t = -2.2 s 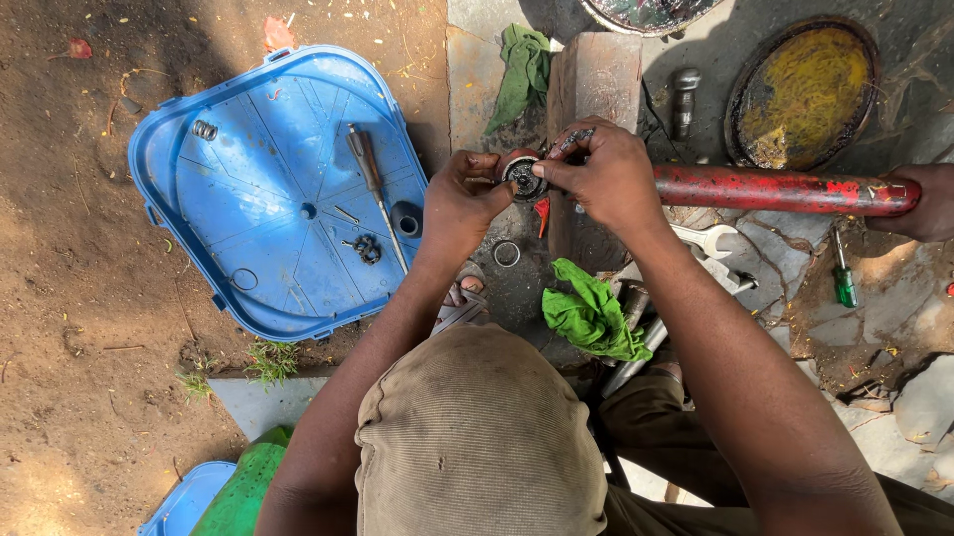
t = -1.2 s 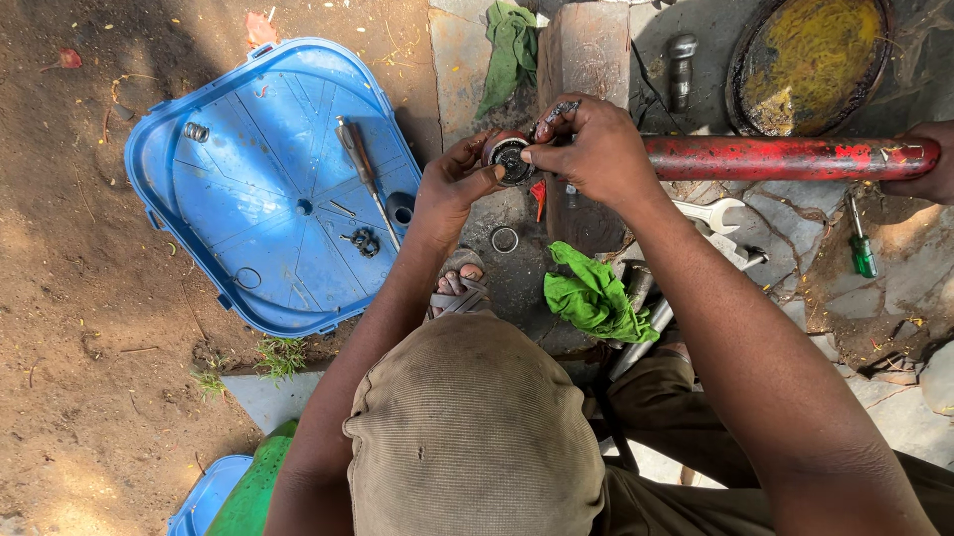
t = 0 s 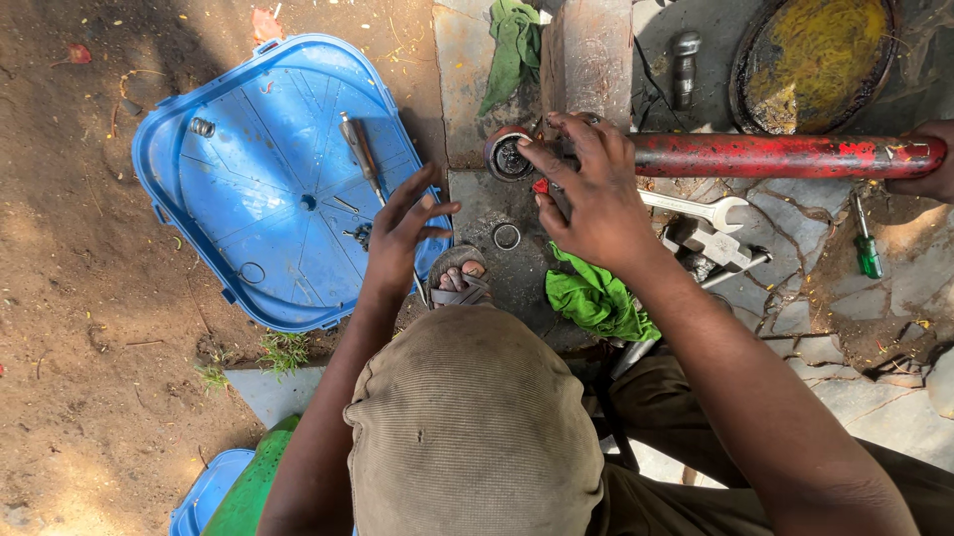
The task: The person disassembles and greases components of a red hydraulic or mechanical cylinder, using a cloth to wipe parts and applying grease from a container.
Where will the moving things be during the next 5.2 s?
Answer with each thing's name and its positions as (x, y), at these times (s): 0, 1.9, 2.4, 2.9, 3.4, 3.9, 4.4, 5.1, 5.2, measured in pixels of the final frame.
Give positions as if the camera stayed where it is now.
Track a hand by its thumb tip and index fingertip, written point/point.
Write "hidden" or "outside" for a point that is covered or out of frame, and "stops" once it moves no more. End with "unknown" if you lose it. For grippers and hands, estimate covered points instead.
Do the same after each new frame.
threaded metal cap: hidden (301, 500) outside outside outside outside (950, 104) (849, 177) (878, 179)
left hand: (430, 198)/(428, 166) outside/(294, 474) outside outside outside outside (947, 91)/outside (838, 187)/(889, 147) (853, 202)/(921, 142)

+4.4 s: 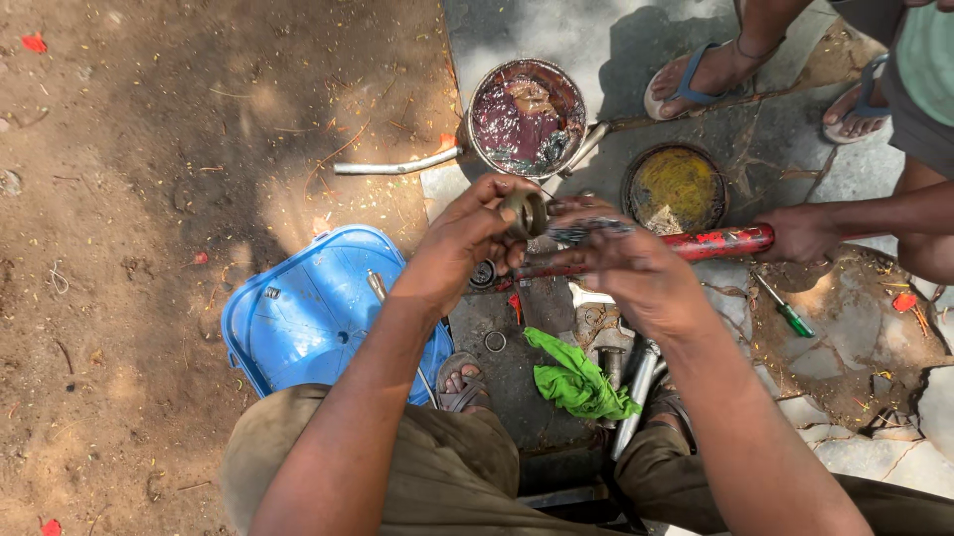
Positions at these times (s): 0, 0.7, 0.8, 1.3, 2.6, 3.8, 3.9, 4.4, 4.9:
threaded metal cap: (523, 214) (524, 246) (531, 244) (514, 252) (488, 182) (526, 220) (521, 216) (524, 218) (552, 237)
left hand: (507, 211)/(530, 194) (516, 249)/(539, 233) (521, 253)/(543, 229) (506, 278)/(530, 236) (471, 176)/(489, 162) (528, 214)/(537, 210) (522, 212)/(530, 205) (528, 216)/(533, 205) (567, 247)/(557, 217)
right hand: (593, 285)/(563, 230) (572, 308)/(538, 255) (560, 312)/(539, 247) (561, 330)/(527, 272) (592, 201)/(586, 176) (521, 328)/(538, 241) (528, 329)/(538, 243) (553, 307)/(556, 242) (559, 282)/(597, 216)

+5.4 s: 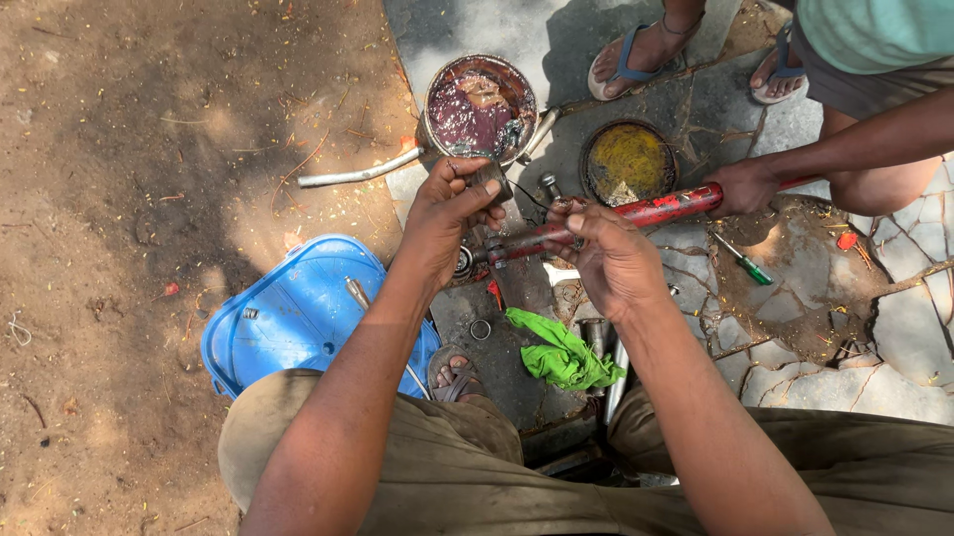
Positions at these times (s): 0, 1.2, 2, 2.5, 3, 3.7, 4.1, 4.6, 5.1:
threaded metal cap: (489, 185) hidden (31, 330) (49, 291) (21, 273) (157, 191) (409, 235) (523, 359) (528, 379)
short metal coil spring: (250, 314) (250, 314) (250, 314) hidden hidden (447, 334) (557, 312) (627, 392) (570, 433)
blue plastic lid with parts: (313, 331) (313, 331) (299, 331) (278, 275) (299, 321) stops
left hand: (493, 186)/(486, 166) (184, 232)/(213, 239) (12, 370)/(48, 350) (10, 338)/(46, 306) outside/(44, 263) (104, 214)/(138, 184) (372, 227)/(401, 227) (488, 340)/(524, 331) (499, 357)/(539, 345)
right hand: (574, 221)/(573, 227) (437, 324)/(441, 307) (392, 417)/(395, 413) (397, 323)/(403, 317) (275, 328)/(255, 316) (447, 352)/(438, 338) (571, 326)/(554, 294) (642, 372)/(615, 347) (574, 415)/(564, 382)

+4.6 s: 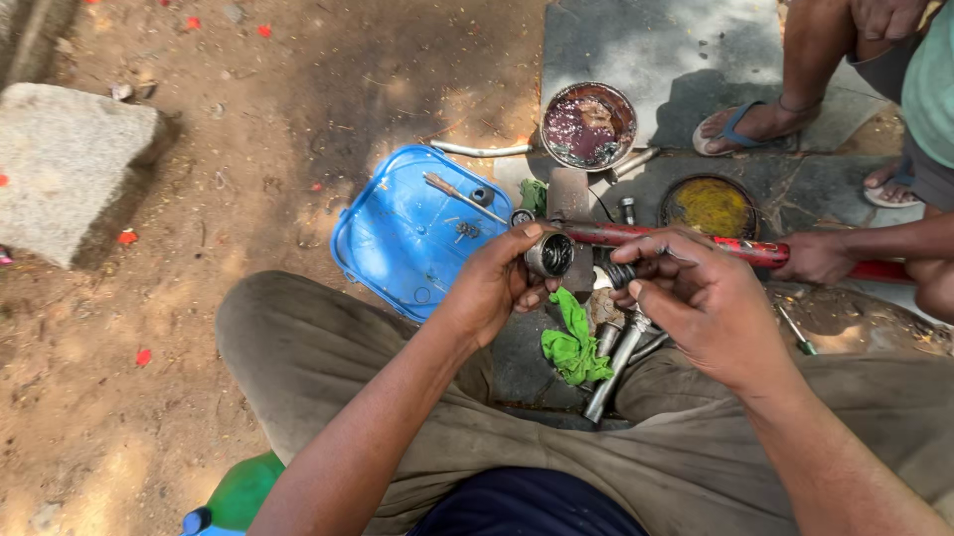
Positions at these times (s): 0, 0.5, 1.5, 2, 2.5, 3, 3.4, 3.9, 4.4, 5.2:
threaded metal cap: (552, 255) (550, 272) (562, 316) (568, 318) (571, 320) (571, 324) (570, 323) (574, 327) (578, 335) (580, 333)
short metal coil spring: (620, 275) (569, 283) (529, 246) (537, 250) (536, 256) (540, 262) (533, 259) (545, 282) stops
left hand: (532, 224)/(560, 237) (535, 241)/(567, 253) (546, 293)/(572, 305) (556, 297)/(578, 306) (558, 299)/(581, 309) (561, 302)/(584, 314) (559, 301)/(581, 308) (567, 297)/(589, 317) (574, 310)/(593, 322) (573, 305)/(592, 325)
right hand: (639, 288)/(624, 257) (574, 288)/(576, 254) (565, 323)/(568, 304) (575, 324)/(575, 306) (575, 326)/(579, 311) (575, 326)/(580, 307) (573, 333)/(575, 314) (590, 318)/(590, 299) (574, 337)/(589, 322) (579, 343)/(584, 317)

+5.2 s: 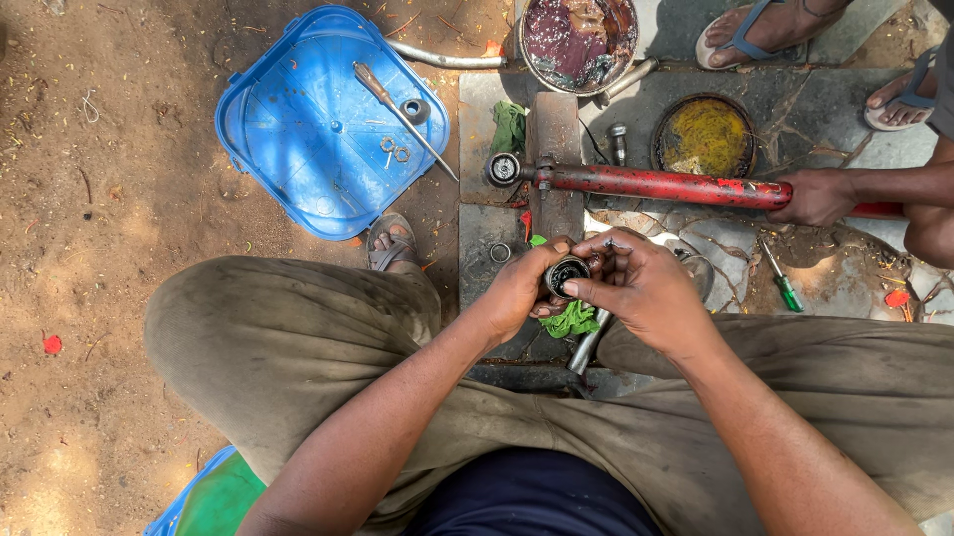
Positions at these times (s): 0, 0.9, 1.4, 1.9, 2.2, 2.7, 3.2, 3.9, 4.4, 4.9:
threaded metal cap: (568, 277) (640, 261) (522, 158) (506, 136) (516, 120) (601, 88) (540, 195) (490, 142) hidden hidden
short metal coil spring: (568, 275) (640, 259) hidden hidden hidden hidden hidden hidden hidden hidden
bright green cloth: (568, 316) (568, 316) (568, 316) (568, 316) (568, 316) (568, 316) (568, 316) (568, 316) (536, 269) (515, 320)
left hand: (558, 244)/(580, 265) (461, 153)/(468, 155) (464, 180)/(481, 188) (460, 156)/(481, 166) (440, 129)/(461, 143) (595, 116)/(605, 85) (528, 229)/(530, 166) (489, 190)/(484, 103) outside outside
right hand: (568, 291)/(573, 259) (630, 294)/(644, 242) (508, 178)/(520, 143) (494, 156)/(507, 121) (509, 139)/(516, 98) (580, 117)/(620, 48) (548, 228)/(565, 173) (580, 217)/(586, 159) (537, 314)/(559, 302) (518, 308)/(501, 296)

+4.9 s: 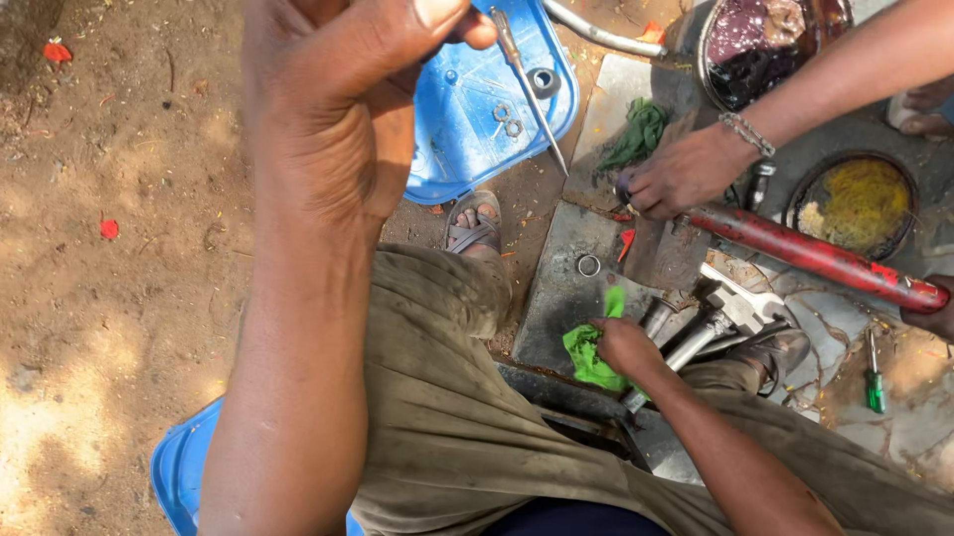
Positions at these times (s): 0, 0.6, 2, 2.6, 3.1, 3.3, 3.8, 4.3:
threaded metal cap: hidden outside outside (844, 285) (858, 307) (849, 303) (834, 280) (854, 280)
bright green cloth: (595, 350) (563, 350) (594, 329) stops
thin metal cotter pin: (498, 130) hidden hidden (875, 337) (808, 299) (809, 302) (797, 283) (806, 286)
left hand: (430, 1)/(431, 4) (337, 23)/outside outside (851, 244)/(901, 270) (857, 274)/(901, 289) (855, 265)/(893, 282) (855, 267)/(866, 254) (864, 258)/(880, 253)
right hand: (602, 339)/(585, 319) (565, 340)/(565, 321) (500, 129)/(491, 119) outside (904, 359)/(931, 329) (892, 357)/(927, 337) (871, 339)/(892, 334) (893, 344)/(921, 340)

